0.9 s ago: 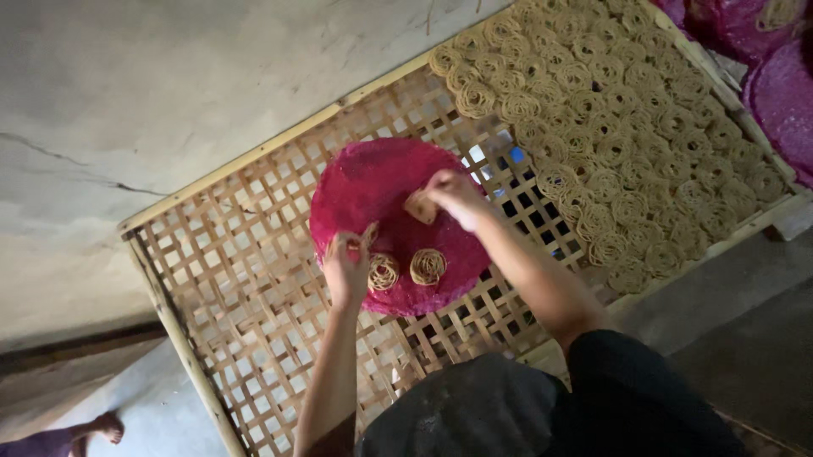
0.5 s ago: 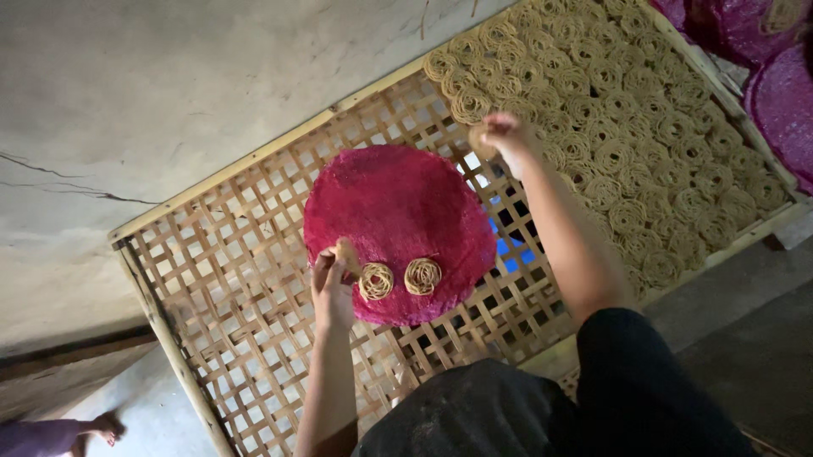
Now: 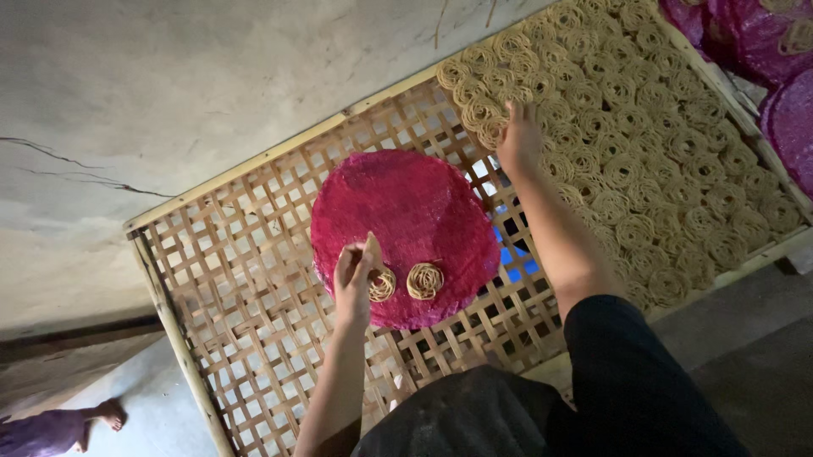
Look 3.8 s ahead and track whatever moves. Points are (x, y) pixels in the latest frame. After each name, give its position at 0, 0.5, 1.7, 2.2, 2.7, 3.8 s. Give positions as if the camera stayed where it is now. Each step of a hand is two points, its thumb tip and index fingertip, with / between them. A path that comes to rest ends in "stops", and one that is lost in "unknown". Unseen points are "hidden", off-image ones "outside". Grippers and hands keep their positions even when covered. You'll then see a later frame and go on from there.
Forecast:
tan coiled cracker: (373, 251) (476, 168) (504, 156) (504, 156) (504, 156) hidden
tan coiled cracker: (426, 281) (428, 277) (518, 173) (519, 179) (519, 179) hidden
tan coiled cracker: (379, 283) (379, 283) (378, 279) (443, 292) (521, 206) hidden
round crimson mesh mat: (404, 237) (404, 237) (404, 237) (404, 237) (402, 235) (512, 70)
left hand: (368, 252)/(370, 253) (441, 269)/(429, 244) (380, 286)/(364, 268) (456, 305)/(437, 281) (443, 307)/(436, 278) (437, 290)/(412, 264)
right hand: (500, 122)/(507, 96) (480, 162)/(475, 155) (513, 166)/(520, 151) (452, 286)/(441, 280) (524, 195)/(525, 177) (623, 116)/(621, 97)

